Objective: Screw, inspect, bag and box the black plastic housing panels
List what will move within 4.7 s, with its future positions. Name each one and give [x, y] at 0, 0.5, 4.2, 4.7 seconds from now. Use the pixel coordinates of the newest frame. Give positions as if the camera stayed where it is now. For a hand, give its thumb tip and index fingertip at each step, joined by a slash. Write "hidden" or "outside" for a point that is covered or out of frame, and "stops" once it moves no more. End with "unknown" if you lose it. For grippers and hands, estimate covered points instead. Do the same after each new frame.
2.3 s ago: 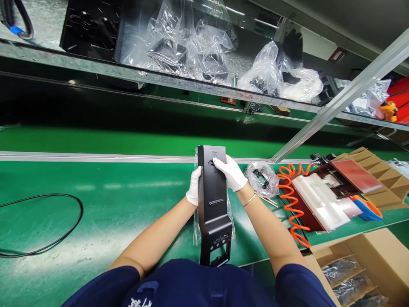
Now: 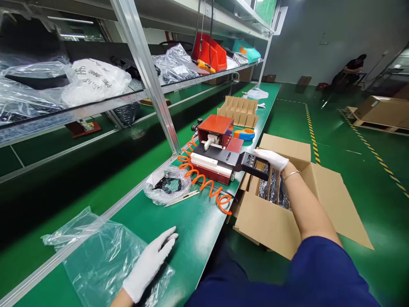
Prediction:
black plastic housing panel: [231, 160] [228, 159] [27, 209] [62, 195]
left hand: [174, 238]/[174, 229] [172, 242]/[173, 231] [46, 267]/[57, 254] [101, 242]/[71, 225]

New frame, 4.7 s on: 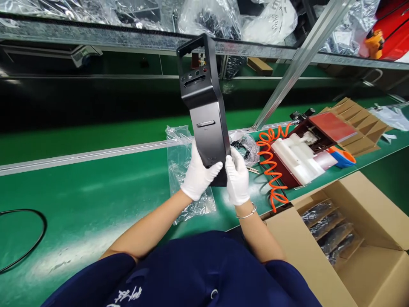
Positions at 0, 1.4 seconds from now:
right hand: [227, 156]/[228, 146] [246, 177]/[243, 162]

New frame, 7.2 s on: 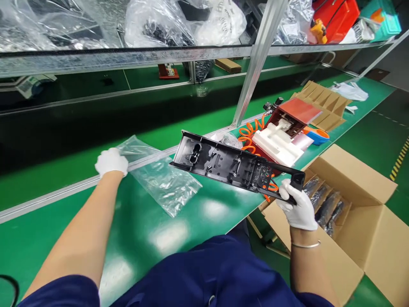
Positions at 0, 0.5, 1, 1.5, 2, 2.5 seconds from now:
black plastic housing panel: [235, 167] [228, 169] [219, 179] [228, 182] [221, 182] [179, 180]
clear plastic bag: [160, 175] [137, 162] [127, 175] [116, 189] [133, 170] [166, 178]
left hand: [129, 154]/[127, 152] [181, 180]/[177, 185] unknown
right hand: [284, 184]/[284, 186] [280, 182]/[281, 187] [264, 187]/[264, 192] [264, 189]/[268, 192] [252, 190]/[257, 191] [215, 192]/[220, 193]

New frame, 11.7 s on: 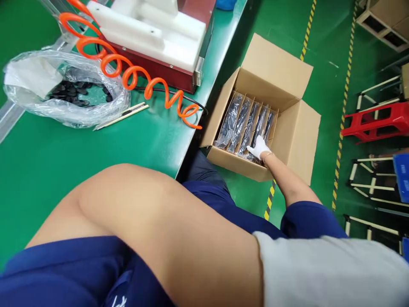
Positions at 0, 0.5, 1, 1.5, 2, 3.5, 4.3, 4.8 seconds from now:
black plastic housing panel: [229, 121] [228, 128] [246, 128] [231, 143] [229, 140] [224, 134] [263, 117] [261, 123]
clear plastic bag: [229, 121] [228, 128] [246, 128] [231, 147] [229, 144] [224, 137] [262, 120] [260, 126]
right hand: [246, 143]/[252, 138] [224, 125]/[228, 125] [250, 126]/[248, 125] [236, 153]/[233, 145] [222, 131]/[226, 115] [246, 148]/[243, 146] [263, 126]/[260, 123] [260, 137]/[261, 130]

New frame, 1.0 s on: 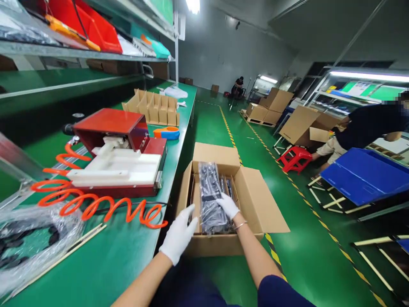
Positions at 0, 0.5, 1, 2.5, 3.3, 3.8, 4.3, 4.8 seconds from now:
black plastic housing panel: [212, 200] [201, 222] [197, 220] [192, 216] [217, 189] [219, 193] [195, 222] [193, 226]
clear plastic bag: [212, 200] [202, 227] [198, 225] [192, 219] [217, 192] [219, 196] [196, 226] [193, 230]
left hand: [194, 216]/[194, 206] [195, 216]/[189, 196] [195, 214]/[187, 194] [186, 210]/[181, 195] [219, 241]/[214, 245] [198, 222]/[196, 207] [185, 205]/[186, 198] [181, 215]/[184, 206]
right hand: [212, 198]/[211, 197] [207, 233]/[203, 224] [186, 218]/[187, 201] [213, 223]/[210, 222] [218, 199]/[217, 195] [220, 207]/[220, 200] [204, 240]/[202, 227] [202, 249]/[199, 237]

